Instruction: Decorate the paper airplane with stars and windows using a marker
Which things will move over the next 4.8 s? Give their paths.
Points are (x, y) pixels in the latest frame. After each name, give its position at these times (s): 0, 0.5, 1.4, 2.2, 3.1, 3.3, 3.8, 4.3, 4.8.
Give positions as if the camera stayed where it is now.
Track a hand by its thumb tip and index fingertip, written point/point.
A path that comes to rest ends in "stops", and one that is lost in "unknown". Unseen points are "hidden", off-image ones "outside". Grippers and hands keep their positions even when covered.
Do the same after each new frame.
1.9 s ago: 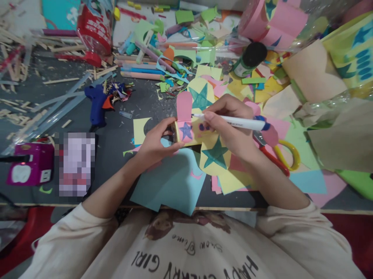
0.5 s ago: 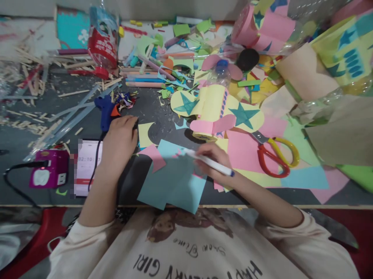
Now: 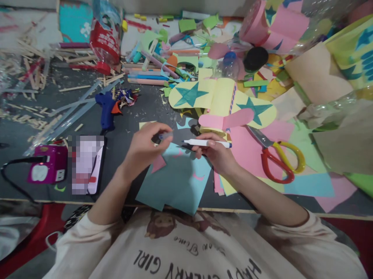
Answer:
yellow and pink paper-and-bottle airplane with stars: (222, 99) (222, 99) (222, 99) (222, 99) (222, 99) (222, 99) (222, 97) (203, 112) (203, 115)
white marker with dark blue end: (207, 143) (204, 150) (151, 141) stops
clear cap of white marker: (166, 136) (182, 145) (136, 133) stops
light blue marker: (147, 77) (147, 77) (147, 77) (147, 77) (223, 158) (224, 161) (247, 140) (241, 149) (322, 132)
left hand: (166, 135)/(168, 133) (186, 148)/(186, 148) (123, 107)/(130, 109) unknown
right hand: (205, 141)/(194, 140) (199, 150)/(193, 147) (194, 148)/(187, 146) (193, 149)/(187, 154) (200, 159)/(182, 144) (213, 164)/(184, 146) (222, 128)/(223, 118) (218, 141)/(220, 128) (290, 112)/(260, 116)

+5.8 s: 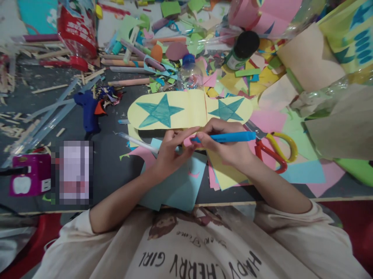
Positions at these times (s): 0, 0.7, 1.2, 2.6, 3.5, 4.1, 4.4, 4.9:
light blue marker: (226, 137) (238, 132) (268, 137) (229, 163) (234, 146) (232, 153) (237, 144) (241, 146)
left hand: (195, 143)/(199, 129) (197, 146)/(198, 130) (196, 146)/(197, 129) (197, 149)/(200, 130) stops
right hand: (192, 132)/(202, 144) (206, 127)/(218, 141) (222, 124)/(222, 138) (202, 153)/(199, 158) (204, 133)/(209, 147) (204, 142)/(211, 157) (207, 130)/(210, 144) (211, 134)/(218, 149)

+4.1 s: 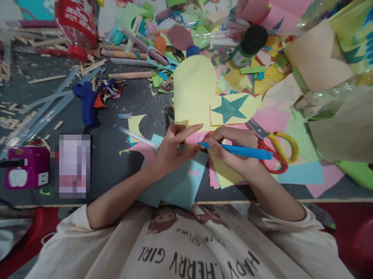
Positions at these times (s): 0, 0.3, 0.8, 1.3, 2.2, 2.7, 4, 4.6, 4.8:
light blue marker: (238, 150) (242, 141) (245, 144) (251, 143) (244, 147) (258, 141) (238, 144) stops
right hand: (207, 140)/(213, 155) (210, 128)/(213, 142) (215, 131)/(220, 147) (216, 131)/(219, 147) (209, 137)/(221, 153) (220, 127)/(221, 142) (207, 133)/(212, 148) stops

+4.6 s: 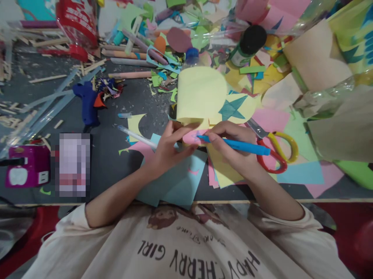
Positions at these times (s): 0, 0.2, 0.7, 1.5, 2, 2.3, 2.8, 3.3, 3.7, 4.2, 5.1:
light blue marker: (236, 145) (238, 145) (240, 143) (236, 148) (233, 152) (234, 150) (233, 147) (233, 147) (230, 148) (242, 147) (243, 141)
right hand: (205, 134)/(209, 148) (207, 132)/(212, 148) (210, 132)/(214, 146) (206, 137)/(209, 151) (204, 139)/(206, 153) (207, 137)/(206, 150) (203, 136)/(204, 148) (203, 136)/(204, 149) (203, 137)/(203, 149) (214, 133)/(213, 148) (215, 130)/(214, 142)

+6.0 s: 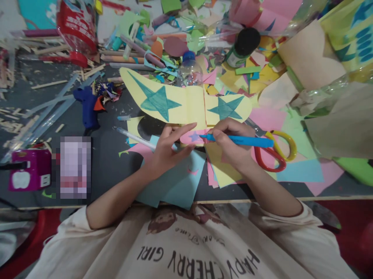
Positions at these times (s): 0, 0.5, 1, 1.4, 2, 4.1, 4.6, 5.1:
light blue marker: (239, 140) (238, 141) (240, 139) (240, 139) (236, 143) (217, 174) (219, 171) (222, 169)
right hand: (211, 128)/(213, 142) (208, 129)/(212, 142) (211, 128)/(213, 142) (211, 129)/(212, 142) (210, 132)/(211, 146) (204, 177)/(188, 170) (207, 171)/(190, 165) (208, 168)/(193, 164)

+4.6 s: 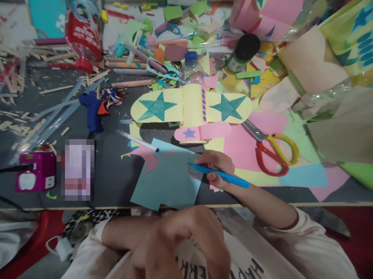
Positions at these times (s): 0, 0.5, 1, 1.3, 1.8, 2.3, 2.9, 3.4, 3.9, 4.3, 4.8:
yellow and pink paper-and-bottle airplane with stars: (194, 105) (194, 105) (194, 105) (194, 105) (194, 105) (194, 105) (192, 107) (187, 109) (363, 5) outside outside
light blue marker: (220, 175) (223, 172) (212, 157) (211, 152) (206, 154) (200, 158) (140, 136) stops
translucent blue marker cap: (126, 122) (126, 122) (140, 133) (148, 140) (171, 149) (175, 155) hidden hidden hidden (121, 130) (121, 130)
right hand: (207, 176)/(191, 169) (208, 173)/(194, 168) (208, 160)/(193, 154) (214, 149)/(203, 148) (209, 153)/(197, 150) (199, 158)/(191, 155) (216, 136)/(222, 123) (193, 139)/(200, 123) (314, 83)/(323, 63) (206, 163)/(206, 138) (210, 158)/(210, 133)

